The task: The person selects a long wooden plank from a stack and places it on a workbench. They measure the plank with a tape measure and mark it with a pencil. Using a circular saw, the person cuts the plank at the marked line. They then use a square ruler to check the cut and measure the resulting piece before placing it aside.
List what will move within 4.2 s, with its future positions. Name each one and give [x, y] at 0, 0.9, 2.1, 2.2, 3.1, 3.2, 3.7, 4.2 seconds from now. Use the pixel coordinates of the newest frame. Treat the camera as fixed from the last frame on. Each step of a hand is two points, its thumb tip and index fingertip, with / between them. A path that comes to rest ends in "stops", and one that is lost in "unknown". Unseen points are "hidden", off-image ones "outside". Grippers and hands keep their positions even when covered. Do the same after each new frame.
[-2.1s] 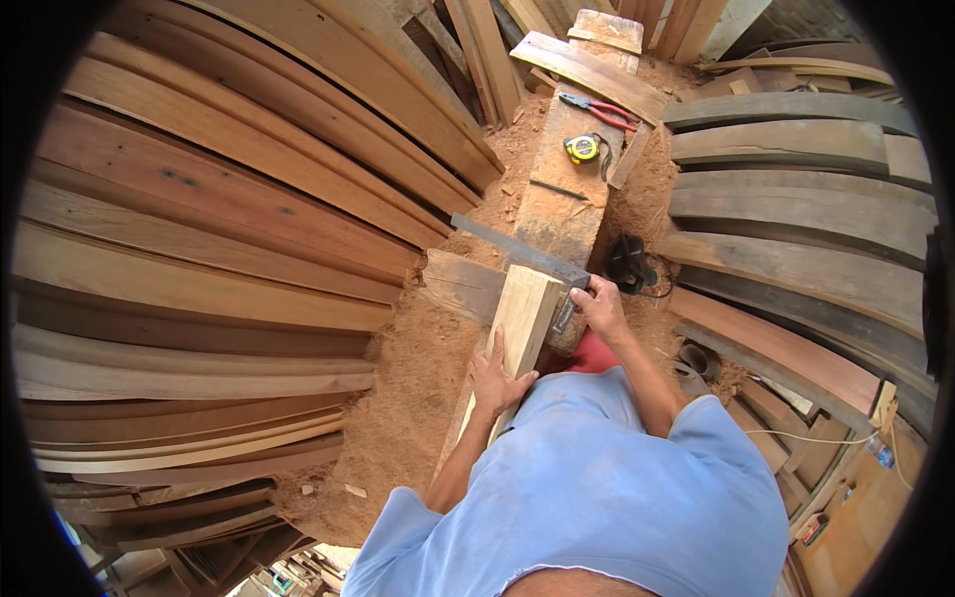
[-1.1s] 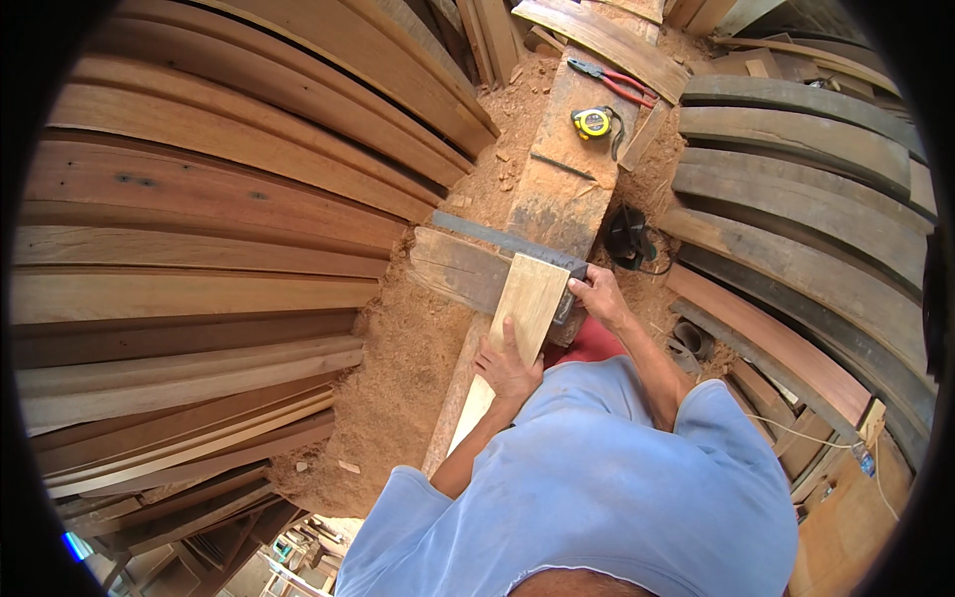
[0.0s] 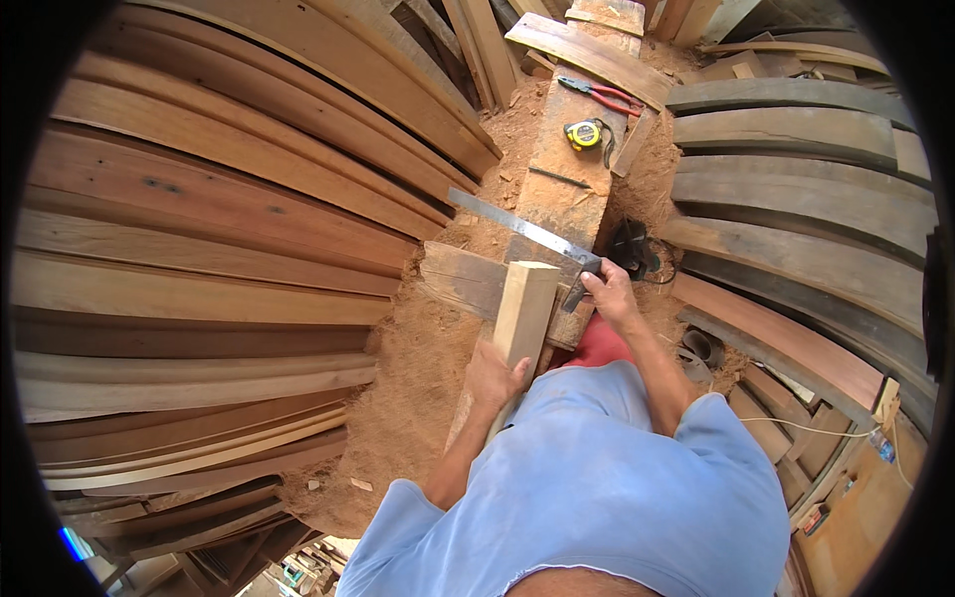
long pale wooden plank: [518, 328] [535, 343] [537, 345] [537, 345] [536, 345] [536, 344] [535, 345] [536, 337]
metal try square with dark handle: [543, 239] [524, 261] [527, 265] [527, 265] [525, 261] [526, 261] [524, 262] [536, 239]
left hand: [525, 365]/[493, 353] [540, 372]/[518, 351] [542, 378]/[521, 354] [542, 378]/[520, 354] [541, 372]/[520, 352] [541, 372]/[519, 351] [541, 374]/[519, 353] [551, 373]/[518, 343]
right hand: [583, 275]/[578, 272] [567, 289]/[561, 287] [568, 289]/[562, 285] [568, 289]/[562, 285] [569, 290]/[562, 286] [568, 290]/[559, 286] [572, 286]/[567, 284] [547, 269]/[560, 260]

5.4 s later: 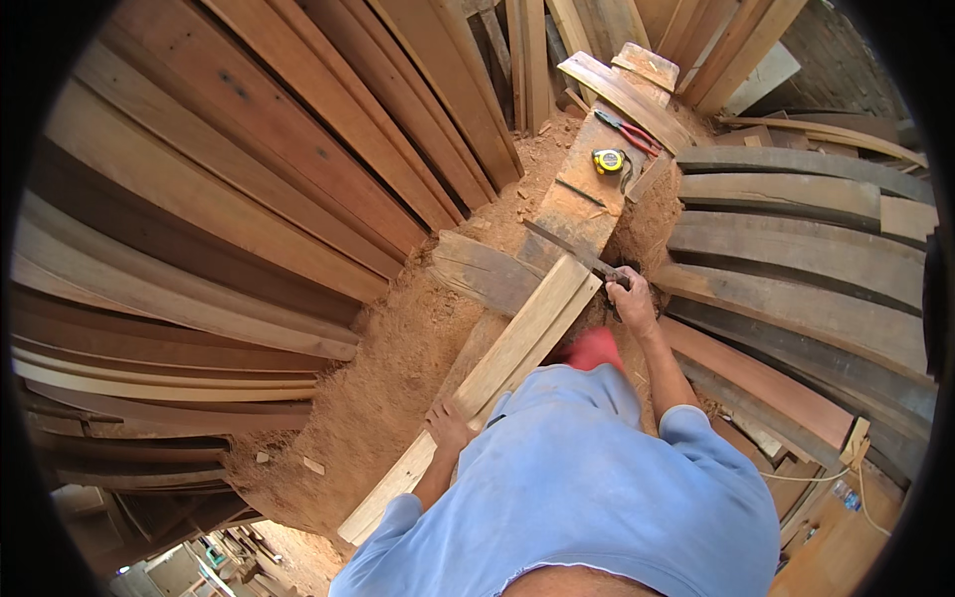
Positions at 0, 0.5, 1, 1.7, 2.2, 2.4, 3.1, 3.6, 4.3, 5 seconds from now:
long pale wooden plank: [480, 388] [490, 364] [490, 368] [488, 374] [487, 375] stops
metal try square with dark handle: [579, 254] [549, 293] [540, 272] [543, 265] stops
dark pencil: [580, 193] [580, 193] [580, 193] [580, 193] [580, 193] [580, 193] [580, 193] [580, 193] [575, 190] [618, 245]
left hand: [482, 424]/[445, 397] [558, 336]/[534, 292] [572, 328]/[565, 282] [574, 320]/[573, 288] [576, 318]/[577, 285] stops
right hand: [607, 282]/[609, 284] [594, 306]/[593, 307] [584, 301]/[586, 314] [589, 291]/[595, 293] [590, 289]/[593, 294] [591, 287]/[595, 292] [593, 285]/[597, 291] [593, 286]/[599, 294] [591, 212]/[593, 203] [608, 247]/[611, 249]

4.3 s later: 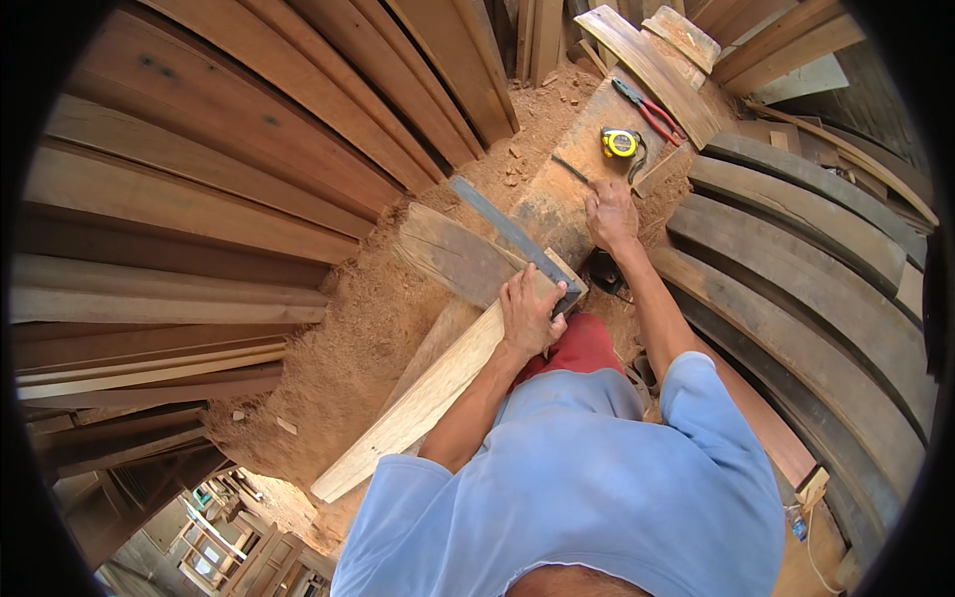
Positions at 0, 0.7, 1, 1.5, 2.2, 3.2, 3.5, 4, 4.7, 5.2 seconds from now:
long pale wooden plank: [452, 376] [448, 377] [447, 377] [446, 377] [447, 376] [453, 375] [452, 368] [506, 337] [499, 340] [490, 346]
metal try square with dark handle: [527, 246] [527, 248] [528, 249] [527, 245] [527, 246] [532, 249] [532, 251] [574, 254] [559, 249] [592, 204]
dark pencil: [575, 172] [615, 252] [593, 273] [582, 271] [582, 274] [604, 294] hidden hidden hidden hidden
left hand: [557, 319]/[562, 286] [559, 317]/[566, 282] [557, 317]/[563, 283] [560, 317]/[564, 281] [560, 316]/[564, 281] [559, 315]/[563, 282] [551, 320]/[560, 289] [543, 280]/[527, 250] [541, 284]/[520, 270] [529, 301]/[506, 277]
right hand: [590, 198]/[594, 187] [602, 249]/[606, 250] [586, 270]/[581, 265] [577, 272]/[575, 259] [576, 272]/[570, 262] [600, 296]/[602, 296] [558, 303]/[578, 305] [592, 299]/[589, 297] [577, 295]/[574, 288] [617, 239]/[613, 240]

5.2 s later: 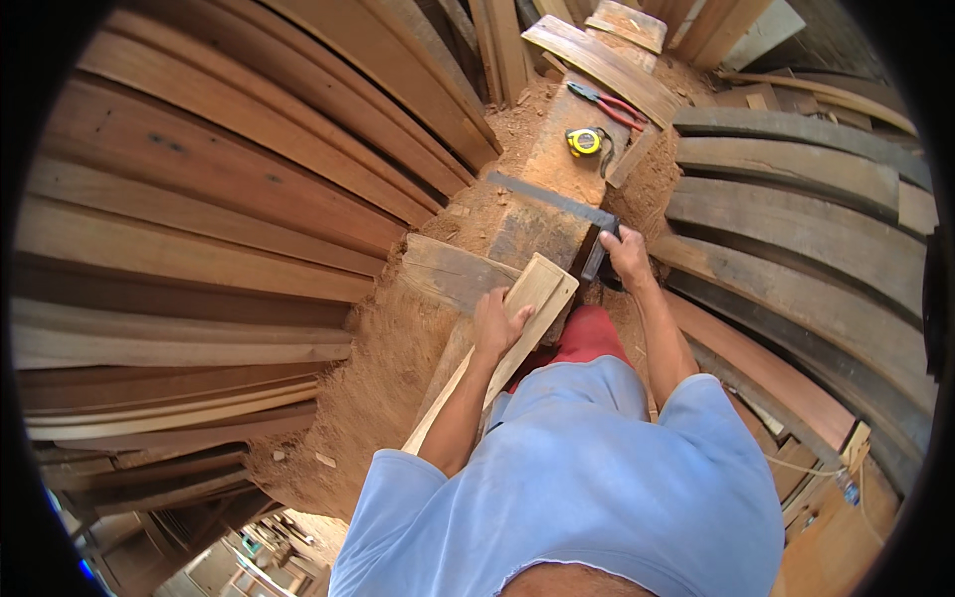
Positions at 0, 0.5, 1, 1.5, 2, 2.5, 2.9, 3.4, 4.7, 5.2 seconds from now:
long pale wooden plank: [500, 355] [465, 402] [456, 405] [468, 385] [449, 360] [423, 383] [312, 360] outside [445, 420] [445, 446]
metal try square with dark handle: [570, 206] [548, 163] stops
dark pencil: hidden hidden [592, 256] [569, 311] [537, 276] [525, 319] [461, 299] [470, 306] hidden hidden
left hand: [530, 308]/[506, 289] [493, 383]/[448, 386] [477, 388]/[449, 371] [466, 399]/[442, 384] [436, 386]/[436, 374] [412, 404]/[410, 383] [315, 457]/[309, 395] outside [429, 502]/[418, 474] [431, 511]/[419, 484]
right hand: [603, 234]/[600, 236] [594, 226]/[596, 236] [570, 256]/[584, 261] [553, 317]/[558, 324] [507, 286]/[519, 278] [484, 308]/[495, 312] [421, 272]/[400, 276] [444, 272]/[430, 272] [516, 186]/[551, 163] [542, 178]/[545, 185]

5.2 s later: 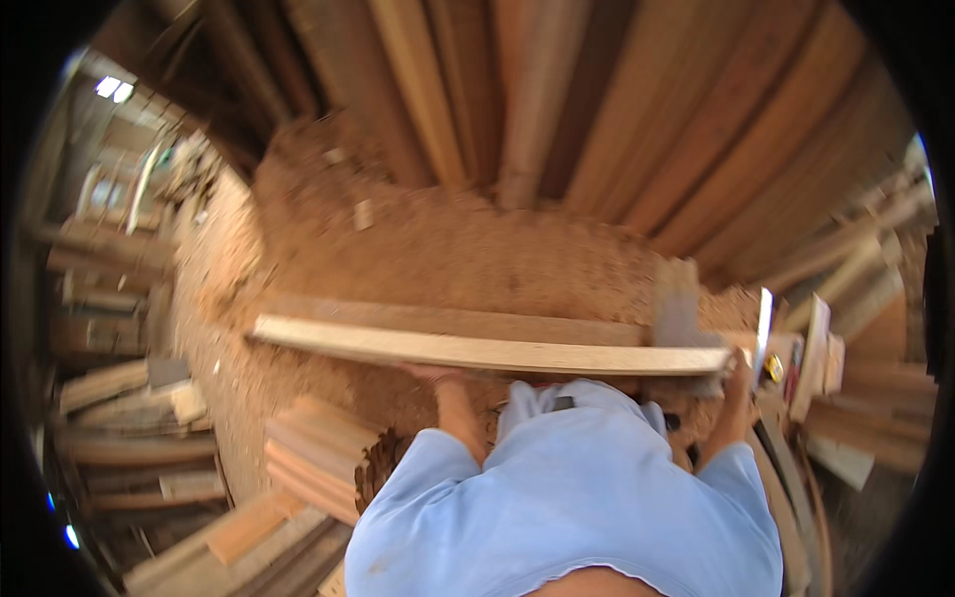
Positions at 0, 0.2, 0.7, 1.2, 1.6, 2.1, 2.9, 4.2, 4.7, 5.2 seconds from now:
long pale wooden plank: [485, 354] [479, 336] [482, 339] [502, 337] [551, 348] [578, 353] [582, 331] [583, 350] [519, 336] [502, 338]
yellow tape measure: [773, 367] [773, 367] [773, 367] [773, 367] [773, 367] [773, 367] [772, 374] [756, 378] [643, 366] [570, 378]
left hand: [394, 367]/[409, 337] [403, 347]/[426, 321] [412, 352]/[444, 330] [497, 349]/[524, 373] [595, 365]/[589, 333] [586, 370]/[586, 339] [604, 327]/[579, 301] [610, 375]/[620, 339] [547, 384]/[551, 348] [564, 366]/[567, 377]
right hand: [739, 348]/[731, 351] [743, 350]/[738, 350] [747, 342]/[743, 343] [741, 351]/[737, 360] [733, 355]/[735, 359] [740, 406]/[737, 403] [759, 378]/[777, 380] [744, 382]/[755, 375] [668, 350]/[635, 355] [570, 364]/[563, 361]

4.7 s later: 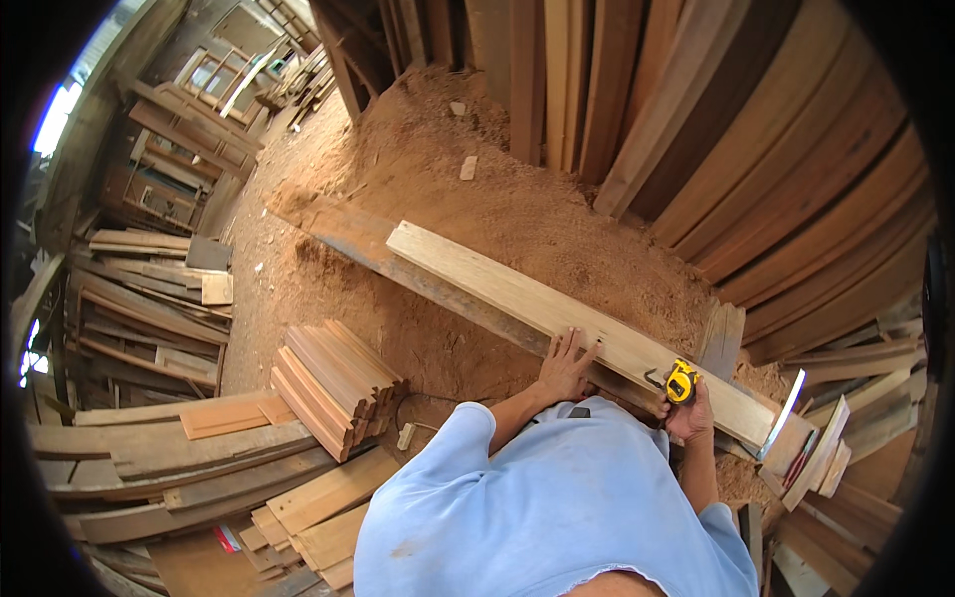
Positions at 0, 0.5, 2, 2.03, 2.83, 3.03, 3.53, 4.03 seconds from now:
long pale wooden plank: [575, 321] [559, 317] [561, 316] [565, 323] [612, 357] stops
yellow tape measure: [680, 384] [610, 373] [573, 299] [573, 305] [774, 423] stops
left hand: [583, 378]/[599, 343] [607, 362]/[605, 375] [589, 369]/[586, 336] [588, 369]/[585, 336] [571, 360]/[565, 322] stops
right hand: [706, 377]/[673, 374] [614, 361]/[607, 359] [563, 315]/[567, 298] [567, 320]/[572, 303] [767, 436]/[770, 415] stops

